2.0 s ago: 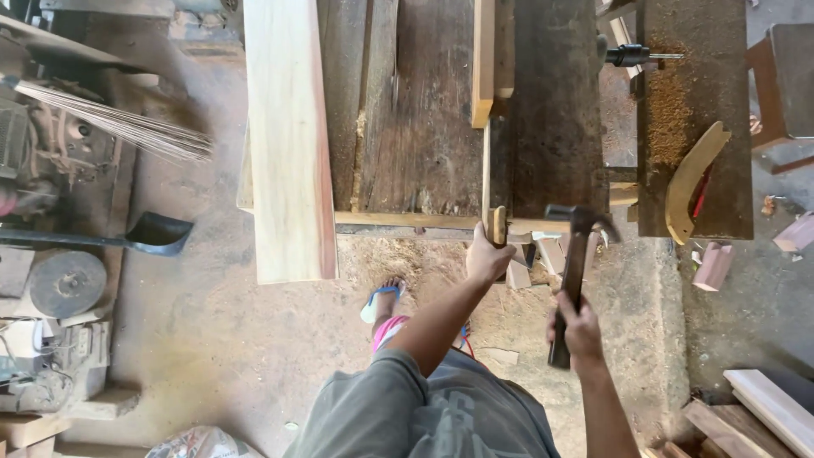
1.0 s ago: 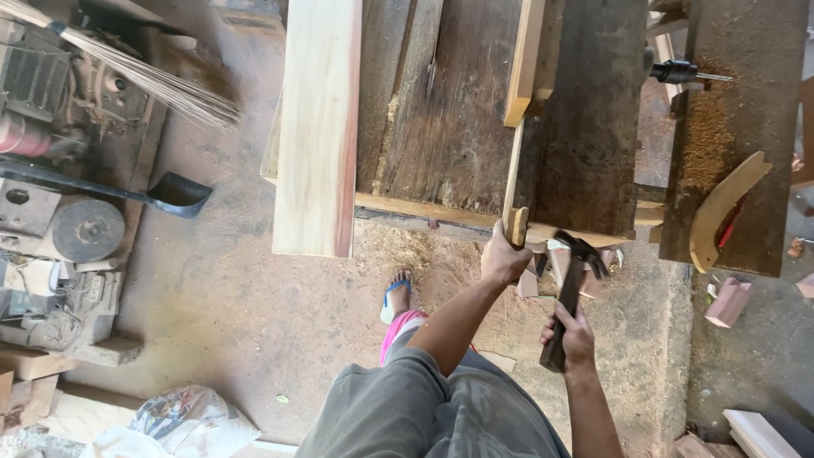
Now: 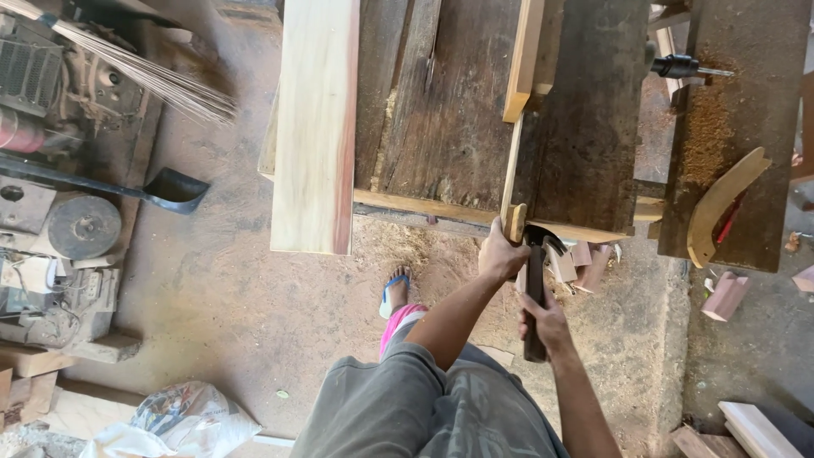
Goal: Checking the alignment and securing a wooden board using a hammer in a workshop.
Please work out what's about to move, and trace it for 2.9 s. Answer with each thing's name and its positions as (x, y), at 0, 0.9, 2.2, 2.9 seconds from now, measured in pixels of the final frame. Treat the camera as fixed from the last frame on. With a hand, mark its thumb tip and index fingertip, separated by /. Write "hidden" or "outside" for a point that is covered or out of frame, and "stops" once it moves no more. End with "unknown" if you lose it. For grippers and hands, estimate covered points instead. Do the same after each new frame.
claw hammer: (535, 277) (542, 285) (607, 253) (586, 215)
left hand: (527, 251)/(503, 223) (527, 251)/(507, 223) (537, 249)/(511, 223) (472, 251)/(450, 206)
right hand: (530, 297)/(533, 286) (530, 304)/(540, 280) (582, 306)/(620, 276) (577, 231)/(603, 216)

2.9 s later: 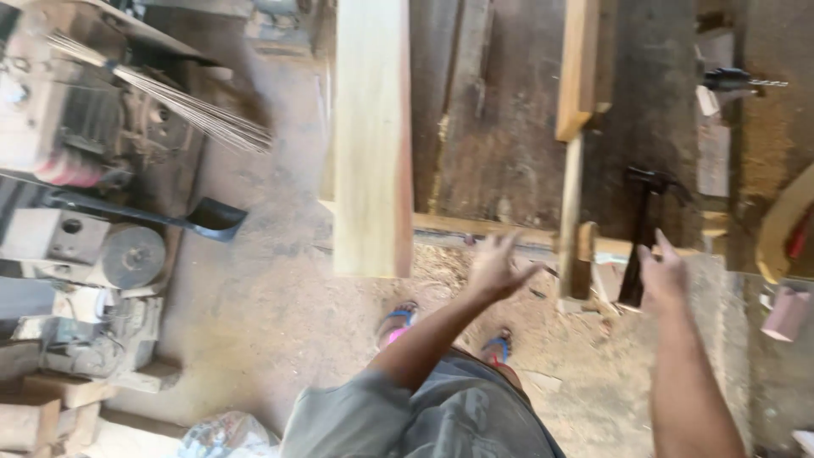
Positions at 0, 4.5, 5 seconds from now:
wide pale plank with reddish edge: (373, 125) (519, 277) (506, 356)
left hand: (532, 270)/(505, 227) (506, 202)/(476, 178) (479, 338)/(464, 314)

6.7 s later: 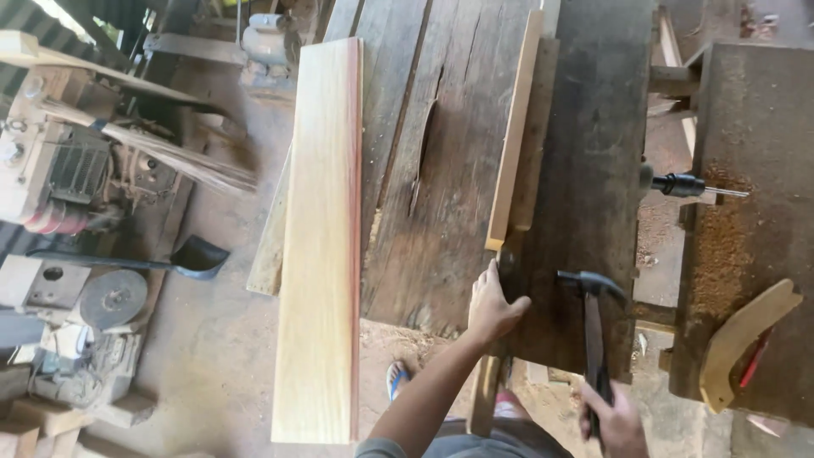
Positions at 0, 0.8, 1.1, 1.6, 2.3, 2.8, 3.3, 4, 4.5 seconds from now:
claw hammer: (594, 337) outside outside hidden hidden (583, 179) (570, 427) (549, 442) (558, 445)
wooden saw guide fence: (518, 146) (497, 162) (510, 163) (517, 156) (524, 158) (527, 153) (526, 154) (536, 156) (535, 162)
left hand: (532, 304)/(495, 260) (504, 278)/(485, 265) (508, 281)/(486, 267) (506, 290)/(478, 266) (502, 283)/(478, 261) (517, 284)/(493, 265) (514, 440)/(496, 370) (515, 400)/(481, 359) (515, 398)/(488, 361)
right hand: (586, 378)/(581, 383) (614, 11)/(622, 8) (597, 6)/(604, 5) (604, 25)/(609, 27) (607, 38)/(609, 40) (578, 225)/(581, 221) outside outside outside

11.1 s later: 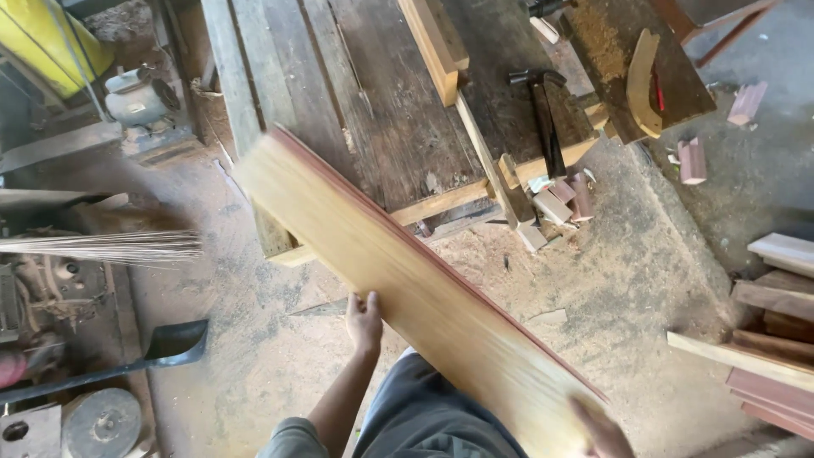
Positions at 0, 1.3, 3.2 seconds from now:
claw hammer: (544, 117) outside outside
wide pale plank with reddish edge: (420, 293) (263, 184) (263, 184)
wooden saw guide fence: (435, 51) outside hidden
left hand: (377, 292)/(370, 289) (495, 90)/(448, 80) unknown

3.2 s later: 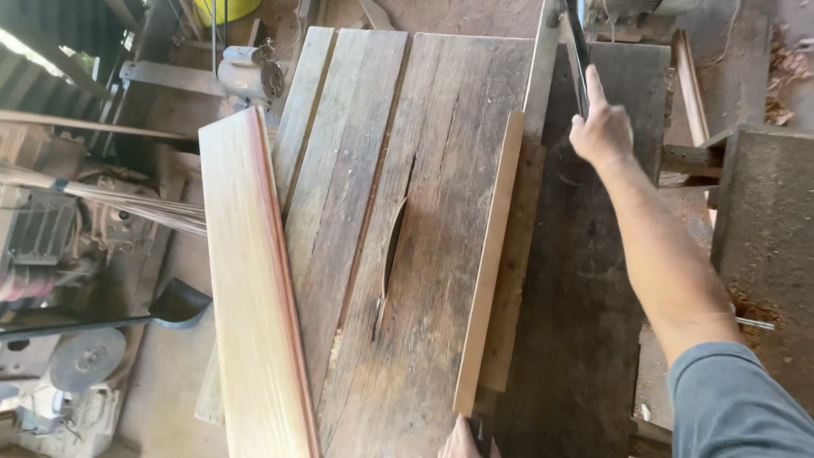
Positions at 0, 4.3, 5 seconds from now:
claw hammer: (579, 53) (615, 410) (615, 410)
wide pale plank with reddish edge: (257, 299) outside (451, 423)
right hand: (584, 111)/(605, 54) outside outside

